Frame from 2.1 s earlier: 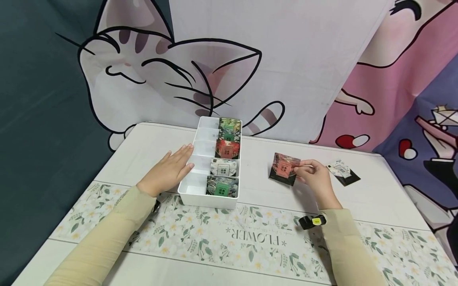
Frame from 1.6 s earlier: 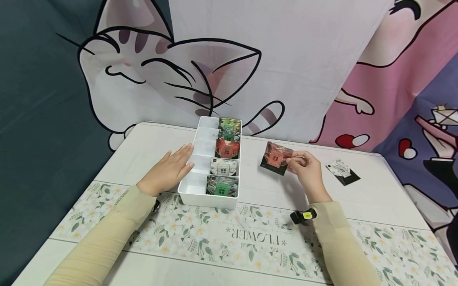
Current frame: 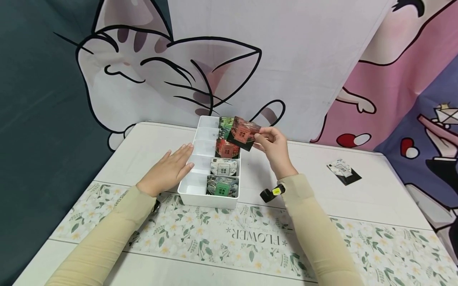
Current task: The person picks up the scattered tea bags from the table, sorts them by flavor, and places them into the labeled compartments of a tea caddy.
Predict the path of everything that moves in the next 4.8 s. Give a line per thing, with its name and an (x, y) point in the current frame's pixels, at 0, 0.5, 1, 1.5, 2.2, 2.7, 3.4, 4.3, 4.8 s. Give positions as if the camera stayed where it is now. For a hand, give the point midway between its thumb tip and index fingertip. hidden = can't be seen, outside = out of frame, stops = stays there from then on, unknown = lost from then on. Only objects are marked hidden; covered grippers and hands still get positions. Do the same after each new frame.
red and black tea bag: (243, 133) (231, 138) (230, 143) (228, 149) stops
right hand: (257, 133) (244, 135) (241, 140) (240, 145) (253, 148) (279, 149) (317, 146) (341, 156) (346, 163)

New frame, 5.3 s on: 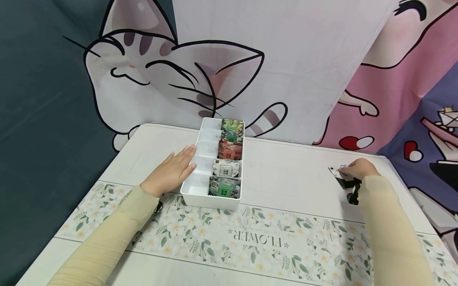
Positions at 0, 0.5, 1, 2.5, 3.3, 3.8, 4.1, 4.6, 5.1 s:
white and black tea bag: (343, 176) (342, 177) (338, 179) (320, 163) (301, 154) (288, 150) (281, 148) (271, 143) (260, 142)
right hand: (347, 171) (348, 176) (346, 175) (326, 151) (311, 144) (298, 140) (292, 137) (284, 133) (273, 132)

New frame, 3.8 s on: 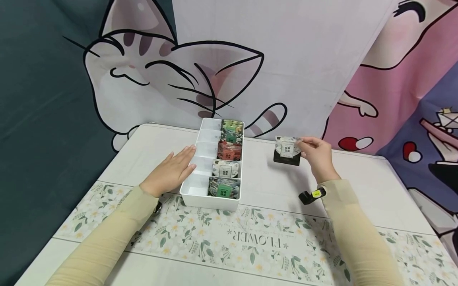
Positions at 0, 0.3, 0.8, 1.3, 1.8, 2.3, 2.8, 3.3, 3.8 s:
white and black tea bag: (288, 151) (281, 148) (271, 143) (260, 142) (246, 145) (233, 151) (228, 159) (230, 162) (226, 168)
right hand: (297, 141) (292, 137) (283, 133) (273, 133) (258, 136) (245, 141) (238, 149) (238, 154) unknown

